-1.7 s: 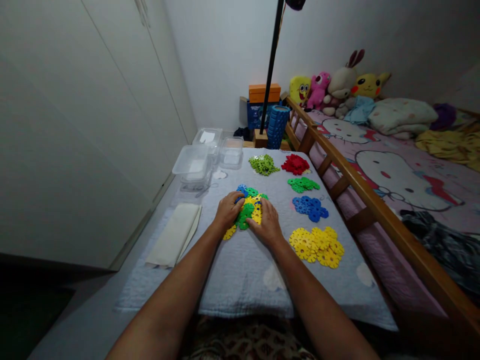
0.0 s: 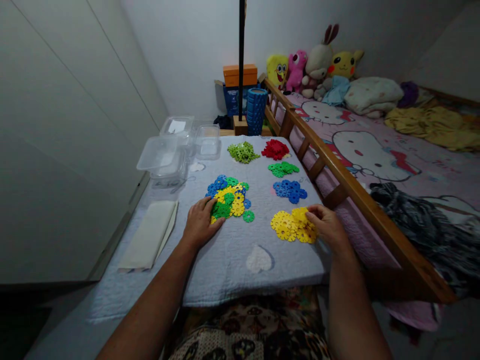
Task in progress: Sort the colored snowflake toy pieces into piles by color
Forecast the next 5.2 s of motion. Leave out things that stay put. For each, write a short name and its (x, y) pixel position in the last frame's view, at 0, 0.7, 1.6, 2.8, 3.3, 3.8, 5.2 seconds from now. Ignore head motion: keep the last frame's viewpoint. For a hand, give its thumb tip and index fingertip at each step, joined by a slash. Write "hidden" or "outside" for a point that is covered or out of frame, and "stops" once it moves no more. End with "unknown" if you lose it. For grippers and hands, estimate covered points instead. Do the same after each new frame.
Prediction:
green snowflake piece: (248, 216) (248, 216) (249, 216) (288, 168) hidden hidden hidden
yellow snowflake piece: (238, 209) (238, 209) (238, 209) (238, 209) (238, 209) (235, 213) (308, 214)
right hand: (306, 213)/(305, 213) (314, 218)/(312, 218) (252, 218)/(251, 215) (289, 170)/(290, 168) (281, 170)/(280, 168) (238, 220)/(237, 207) (309, 219)/(307, 218)

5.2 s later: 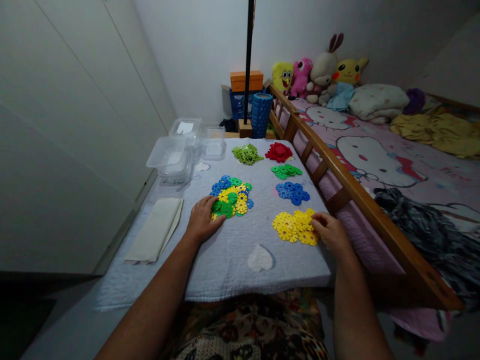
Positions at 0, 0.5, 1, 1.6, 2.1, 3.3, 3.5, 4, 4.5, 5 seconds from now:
yellow snowflake piece: (241, 208) (241, 208) (241, 208) (245, 210) (292, 220) hidden hidden hidden hidden hidden
yellow snowflake piece: hidden hidden hidden hidden (242, 210) (242, 209) (243, 210) (275, 213) (286, 219) (287, 219)
right hand: (311, 221)/(309, 220) (312, 219)/(311, 217) (244, 213)/(243, 205) (251, 209)/(247, 209) (295, 218)/(294, 218) (241, 212)/(243, 205) (242, 213)/(243, 208) (277, 211)/(279, 213) (289, 218)/(290, 219) (290, 216)/(289, 215)

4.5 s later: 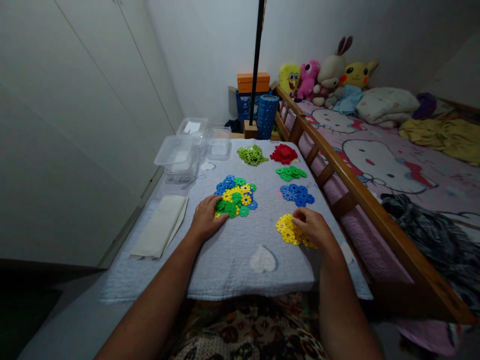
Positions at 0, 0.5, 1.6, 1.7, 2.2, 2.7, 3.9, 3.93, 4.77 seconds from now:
yellow snowflake piece: (246, 199) (246, 199) (247, 198) (247, 199) (292, 213) (303, 219) hidden hidden hidden
blue snowflake piece: hidden hidden hidden hidden (249, 200) (249, 200) (249, 199) (249, 199) (297, 190)
right hand: (293, 220)/(294, 221) (294, 218)/(293, 217) (248, 201)/(246, 194) (250, 201)/(246, 196) (294, 211)/(292, 210) (308, 227)/(305, 226) (251, 203)/(250, 193) (250, 202)/(250, 193) (300, 191)/(300, 190)

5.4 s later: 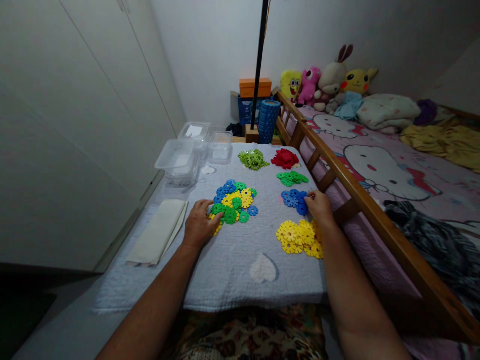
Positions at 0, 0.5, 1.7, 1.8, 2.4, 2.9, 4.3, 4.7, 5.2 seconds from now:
blue snowflake piece: (253, 211) (253, 209) (296, 196) (295, 196) (299, 199) (302, 199) hidden hidden hidden
green snowflake piece: (244, 217) (244, 217) (244, 217) (244, 217) (244, 217) (244, 217) (243, 215) (246, 218) (290, 177)
left hand: (221, 213)/(216, 204) (221, 215)/(217, 204) (224, 218)/(218, 205) (224, 218)/(218, 204) (224, 218)/(217, 204) (224, 218)/(217, 204) (224, 224)/(218, 204) stops

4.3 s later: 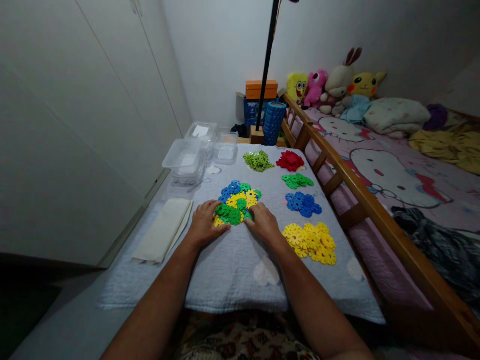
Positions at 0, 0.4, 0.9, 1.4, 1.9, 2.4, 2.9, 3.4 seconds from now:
green snowflake piece: (247, 216) (250, 219) (296, 180) (294, 180) (293, 180) hidden hidden hidden
left hand: (228, 225)/(222, 204) (227, 222)/(218, 204) (231, 222)/(223, 207) (229, 217)/(224, 207) (226, 215)/(222, 207) (222, 232)/(225, 210) (224, 229)/(225, 210) (231, 222)/(226, 207)
right hand: (247, 219)/(249, 215) (255, 219)/(256, 217) (297, 180)/(298, 179) unknown

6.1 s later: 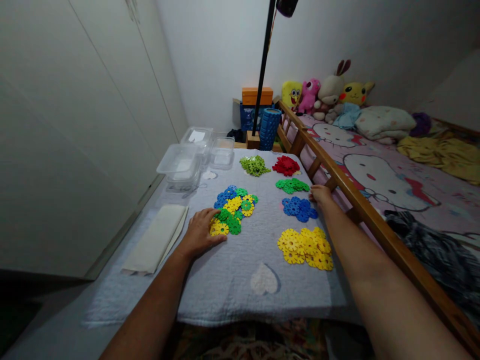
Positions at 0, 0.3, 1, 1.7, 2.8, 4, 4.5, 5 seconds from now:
green snowflake piece: (246, 205) (246, 205) (246, 205) (245, 206) (290, 183) hidden hidden hidden
yellow snowflake piece: (247, 210) (247, 210) (247, 210) (247, 210) (247, 210) (248, 208) (261, 209) (320, 235)

